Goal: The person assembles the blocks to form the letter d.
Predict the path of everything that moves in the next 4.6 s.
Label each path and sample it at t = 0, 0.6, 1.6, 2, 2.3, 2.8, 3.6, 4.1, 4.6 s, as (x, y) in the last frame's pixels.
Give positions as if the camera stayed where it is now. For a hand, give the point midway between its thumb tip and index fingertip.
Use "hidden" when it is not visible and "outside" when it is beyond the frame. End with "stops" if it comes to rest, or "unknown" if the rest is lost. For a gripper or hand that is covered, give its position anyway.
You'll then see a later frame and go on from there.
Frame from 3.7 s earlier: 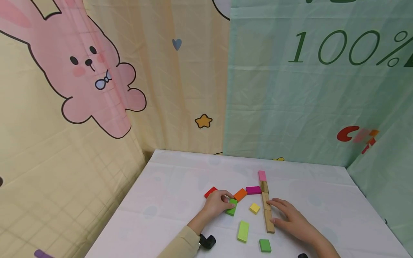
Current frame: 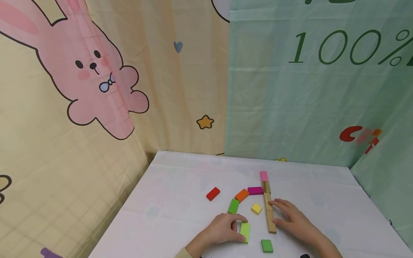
lime green rectangular block: (245, 232) (245, 233) (244, 233) (243, 234) (242, 234) (243, 235) (239, 232) (236, 227) (236, 226)
left hand: (246, 234) (246, 234) (245, 232) (247, 232) (246, 232) (246, 233) (243, 223) (237, 217) (236, 218)

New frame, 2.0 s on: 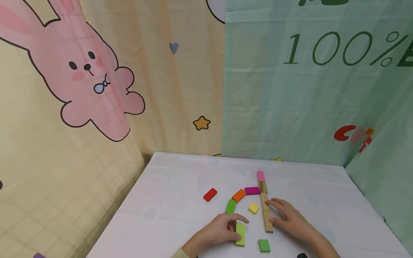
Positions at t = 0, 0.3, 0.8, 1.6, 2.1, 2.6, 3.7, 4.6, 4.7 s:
lime green rectangular block: (241, 234) (240, 234) (240, 235) (237, 232) (233, 227) stops
left hand: (244, 232) (243, 233) (243, 234) (240, 224) (235, 218) (234, 219) (234, 227) stops

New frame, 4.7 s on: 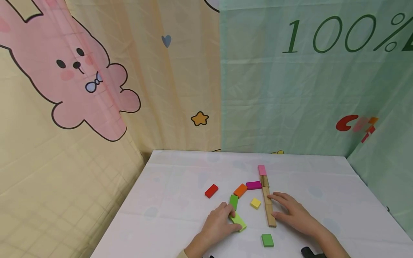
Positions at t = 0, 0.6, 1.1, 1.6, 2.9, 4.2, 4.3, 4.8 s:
left hand: (238, 225) (238, 226) (237, 226) (237, 224) (208, 192) (209, 195) stops

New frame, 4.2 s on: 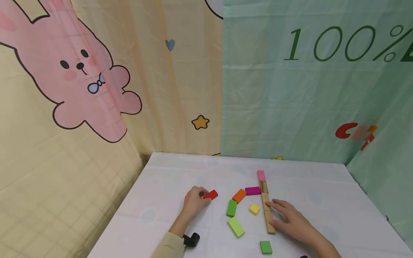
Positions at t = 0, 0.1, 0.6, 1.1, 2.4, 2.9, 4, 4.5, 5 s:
red rectangular block: (210, 196) (211, 196) (212, 197) (212, 197) (216, 194) (223, 200) (240, 213) (249, 224) (252, 230)
left hand: (208, 198) (208, 199) (209, 200) (208, 200) (213, 197) (220, 203) (238, 215) (247, 227) (251, 232)

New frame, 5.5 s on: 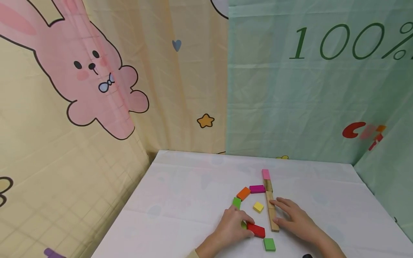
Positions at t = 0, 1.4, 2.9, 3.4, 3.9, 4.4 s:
left hand: (255, 231) (255, 236) (249, 236) stops

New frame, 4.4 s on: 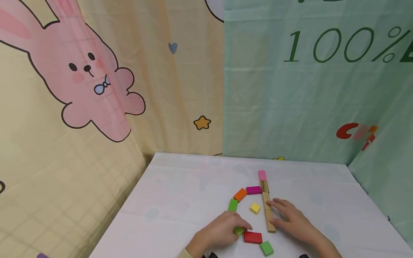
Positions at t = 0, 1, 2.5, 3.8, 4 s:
yellow square block: (255, 208) (255, 208) (255, 207) (262, 219) (262, 222)
right hand: (267, 213) (257, 207) (252, 209) (260, 222) (260, 225)

